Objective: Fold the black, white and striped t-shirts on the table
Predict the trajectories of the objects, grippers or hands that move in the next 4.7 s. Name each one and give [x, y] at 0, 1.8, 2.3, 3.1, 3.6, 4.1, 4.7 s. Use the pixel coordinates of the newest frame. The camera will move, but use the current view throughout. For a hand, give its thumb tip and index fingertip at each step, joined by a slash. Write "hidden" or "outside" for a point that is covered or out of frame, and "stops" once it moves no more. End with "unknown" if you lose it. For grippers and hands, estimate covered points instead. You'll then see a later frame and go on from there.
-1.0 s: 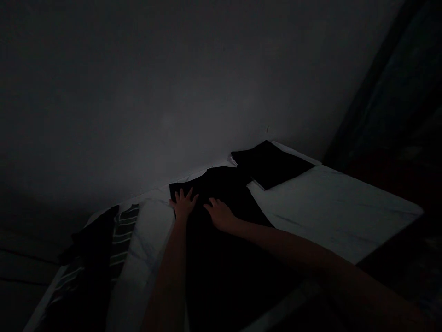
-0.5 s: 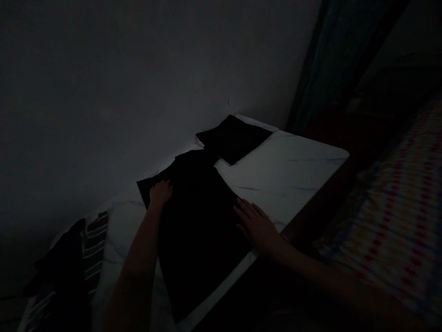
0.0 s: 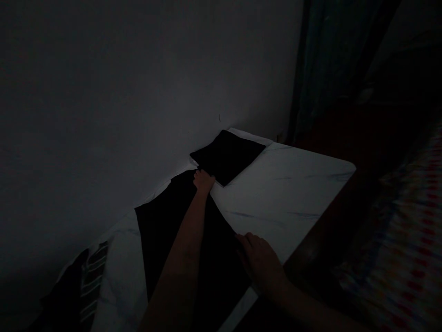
black t-shirt: [190, 242] [181, 259] [188, 246] [183, 248] [185, 245] [185, 247] [183, 250]
left hand: [212, 176]/[205, 173] [156, 199]/[153, 195] [172, 181]/[170, 181] [152, 209]/[149, 214] [151, 210]/[150, 208] [152, 209]/[148, 211] [158, 219]/[159, 214]
right hand: [240, 247]/[234, 238] [222, 307]/[219, 307] unknown

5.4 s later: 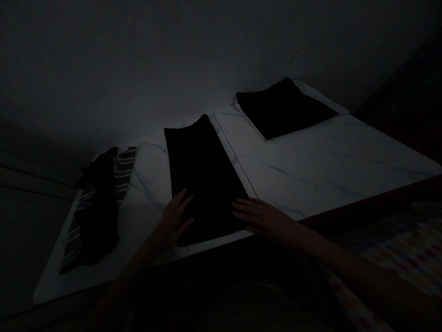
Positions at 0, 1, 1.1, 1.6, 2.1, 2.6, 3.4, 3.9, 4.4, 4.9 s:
black t-shirt: [204, 177] [202, 195] [199, 197] [204, 182] [204, 180] [204, 179] [198, 177] [202, 179] [267, 159] [281, 103]
left hand: [190, 217]/[193, 197] [177, 275]/[195, 263] [173, 250]/[184, 234] [177, 173]/[170, 164] [172, 169]/[173, 160] [175, 171]/[170, 160] [196, 188]/[189, 174] [180, 173]/[176, 167] [239, 167]/[231, 143] [266, 113]/[253, 102]
right hand: [245, 226]/[230, 215] [271, 232]/[254, 231] [258, 208]/[246, 207] [220, 154]/[218, 146] [221, 146]/[213, 143] [221, 147]/[216, 140] [212, 177]/[211, 163] [213, 154]/[217, 152] [278, 138]/[275, 139] [294, 90]/[297, 90]

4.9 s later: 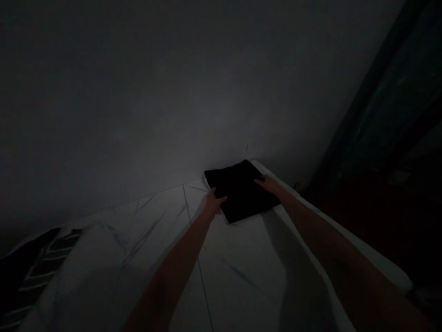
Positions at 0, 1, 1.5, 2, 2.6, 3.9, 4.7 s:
black t-shirt: [240, 190] [243, 191] [231, 200] stops
black fitted t-shirt: [15, 269] [15, 269] [15, 269] outside outside [143, 331] [156, 302]
left hand: [230, 195]/[219, 183] [248, 211]/[238, 197] [144, 245]/[142, 235] outside outside outside [124, 263]/[133, 255]

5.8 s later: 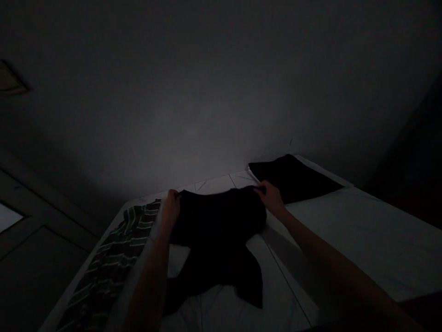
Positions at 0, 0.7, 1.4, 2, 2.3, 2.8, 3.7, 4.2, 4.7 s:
black fitted t-shirt: [217, 240] [217, 222] [215, 213] [214, 216] [213, 222] [214, 215] [170, 145] [180, 172] [206, 264]
left hand: [177, 196]/[178, 194] [217, 200]/[213, 191] [201, 189]/[204, 187] [205, 193]/[207, 190] [207, 194]/[208, 196] [209, 192]/[208, 189] [101, 74]/[105, 79] [118, 144]/[121, 146] [87, 203]/[99, 207]
right hand: [255, 188]/[256, 188] [220, 193]/[219, 187] [230, 179]/[231, 177] [228, 178]/[224, 185] [208, 204]/[206, 201] [214, 189]/[214, 192] [235, 73]/[240, 84] [242, 121]/[239, 131] [271, 141]/[275, 154]

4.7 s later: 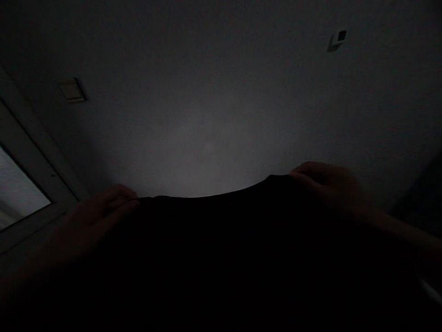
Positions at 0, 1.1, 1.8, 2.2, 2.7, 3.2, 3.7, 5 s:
black fitted t-shirt: [224, 272] [225, 262] [226, 259] [223, 262] [223, 261] [226, 263] [217, 259] [223, 256]
left hand: [130, 202]/[134, 206] [195, 201]/[193, 200] [232, 249]/[233, 237] [260, 221]/[256, 211] [263, 224]/[259, 212] [262, 225]/[259, 213] [186, 212]/[187, 208] [187, 234]/[189, 223]
right hand: [288, 173]/[290, 183] [237, 196]/[241, 197] [252, 201]/[256, 202] [259, 201]/[261, 200] [267, 215]/[266, 213] [268, 220]/[266, 222] [200, 209]/[197, 206] [205, 261]/[199, 243]

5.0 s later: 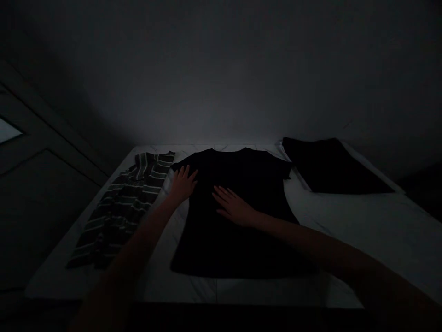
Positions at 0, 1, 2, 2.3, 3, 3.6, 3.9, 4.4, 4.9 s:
black fitted t-shirt: [236, 208] [239, 211] [233, 215] [238, 211] [238, 211] [238, 211] [238, 213] [241, 217] [231, 210]
left hand: [196, 184]/[198, 174] [174, 252]/[176, 247] [209, 198]/[201, 187] [221, 169]/[214, 160] [212, 168]/[208, 161] [214, 168]/[208, 160] [224, 172]/[224, 166] [327, 308]/[334, 277] [277, 277]/[279, 272]
right hand: [217, 210]/[210, 194] [323, 258]/[317, 246] [254, 194]/[255, 182] [246, 168]/[251, 161] [247, 157]/[248, 151] [289, 262]/[274, 234] [329, 285]/[309, 273] [335, 273]/[316, 267] [194, 163]/[189, 162]

